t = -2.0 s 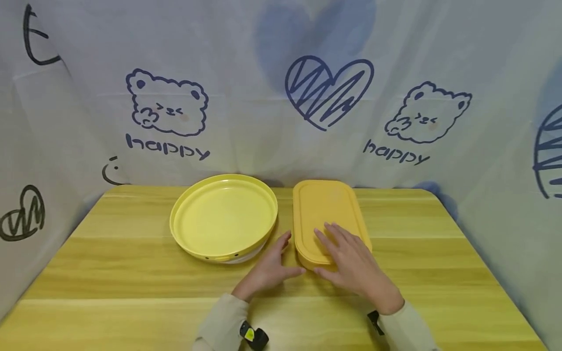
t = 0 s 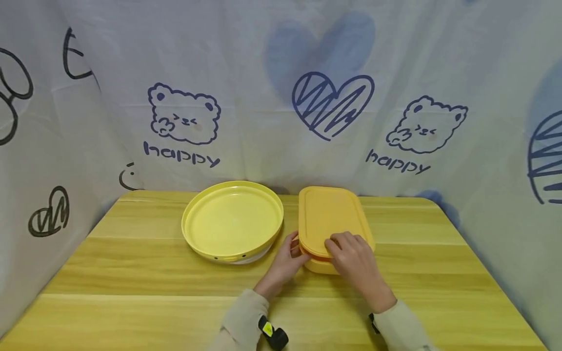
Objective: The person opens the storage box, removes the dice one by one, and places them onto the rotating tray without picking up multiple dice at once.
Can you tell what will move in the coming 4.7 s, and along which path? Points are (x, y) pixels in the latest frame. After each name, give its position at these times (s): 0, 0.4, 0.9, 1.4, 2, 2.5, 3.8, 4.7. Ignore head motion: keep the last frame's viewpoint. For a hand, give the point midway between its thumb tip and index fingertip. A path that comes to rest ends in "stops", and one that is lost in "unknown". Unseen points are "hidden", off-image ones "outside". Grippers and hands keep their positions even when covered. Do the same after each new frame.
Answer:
orange plastic box lid: (335, 221) (338, 222) (342, 210) (355, 196) (396, 208) (399, 216) (390, 231) (390, 231)
right hand: (324, 241) (333, 238) (349, 230) (369, 217) (408, 221) (408, 235) (425, 241) (406, 236)

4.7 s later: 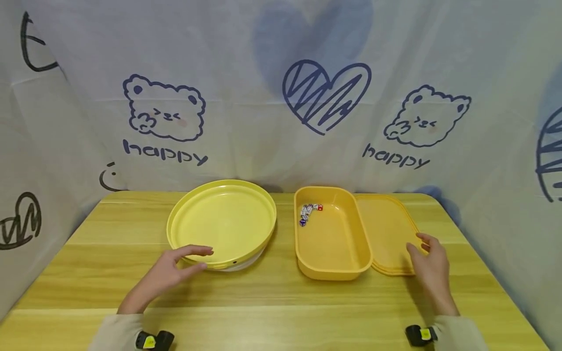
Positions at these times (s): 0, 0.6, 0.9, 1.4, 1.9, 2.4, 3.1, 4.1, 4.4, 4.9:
red die: (321, 208) (321, 208) (321, 208) (321, 208) (321, 208) (321, 208) (319, 208) (314, 193) (303, 188) (275, 196)
left hand: (213, 252) (221, 258) stops
right hand: (406, 235) (402, 230) (386, 216) (341, 177) (323, 193) (320, 201) (315, 206) (309, 193) (299, 188) (270, 197)

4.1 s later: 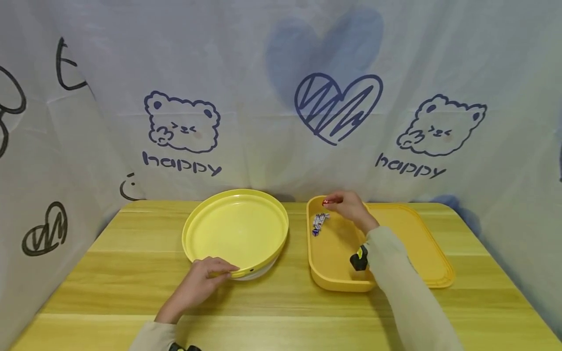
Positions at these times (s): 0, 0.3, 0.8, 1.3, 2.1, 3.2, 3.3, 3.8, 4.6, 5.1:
red die: (326, 202) (315, 197) (287, 205) (270, 222) (264, 234) stops
right hand: (321, 202) (311, 197) (283, 206) (268, 222) (264, 233) (279, 198) (289, 190) (319, 196) (324, 212) (323, 215)

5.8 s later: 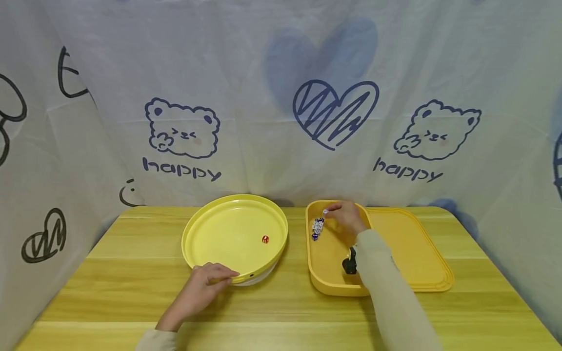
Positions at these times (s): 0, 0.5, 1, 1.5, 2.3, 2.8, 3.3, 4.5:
white die: (325, 212) (321, 203) (304, 197) (281, 215) (257, 250) (257, 252) stops
right hand: (321, 211) (317, 203) (301, 197) (278, 213) (257, 247) (256, 250) (258, 251) (258, 235)

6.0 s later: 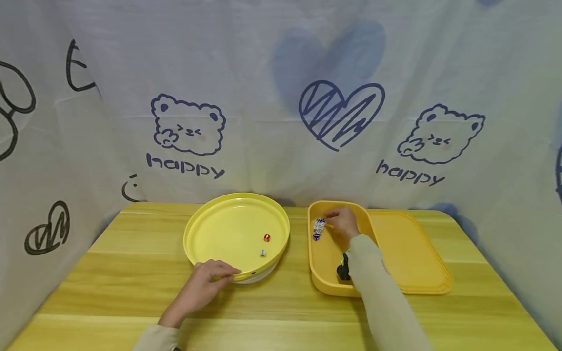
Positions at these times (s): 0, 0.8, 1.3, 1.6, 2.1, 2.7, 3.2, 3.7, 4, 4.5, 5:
blue die: (322, 220) (323, 220) (322, 220) (321, 214) (311, 208) (284, 210) (264, 234) (256, 251) (255, 251) (256, 253) (242, 271)
right hand: (322, 216) (320, 219) (320, 218) (318, 213) (308, 207) (281, 212) (262, 233) (255, 249) stops

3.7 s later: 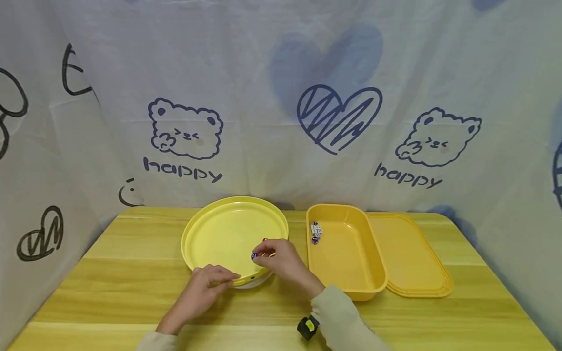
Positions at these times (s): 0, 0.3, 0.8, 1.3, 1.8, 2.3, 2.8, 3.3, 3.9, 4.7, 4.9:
blue die: (255, 255) (254, 255) (254, 257) (241, 275) stops
right hand: (253, 253) (253, 252) (254, 253) (256, 252) (266, 208) (300, 189) (313, 207) (319, 225) stops

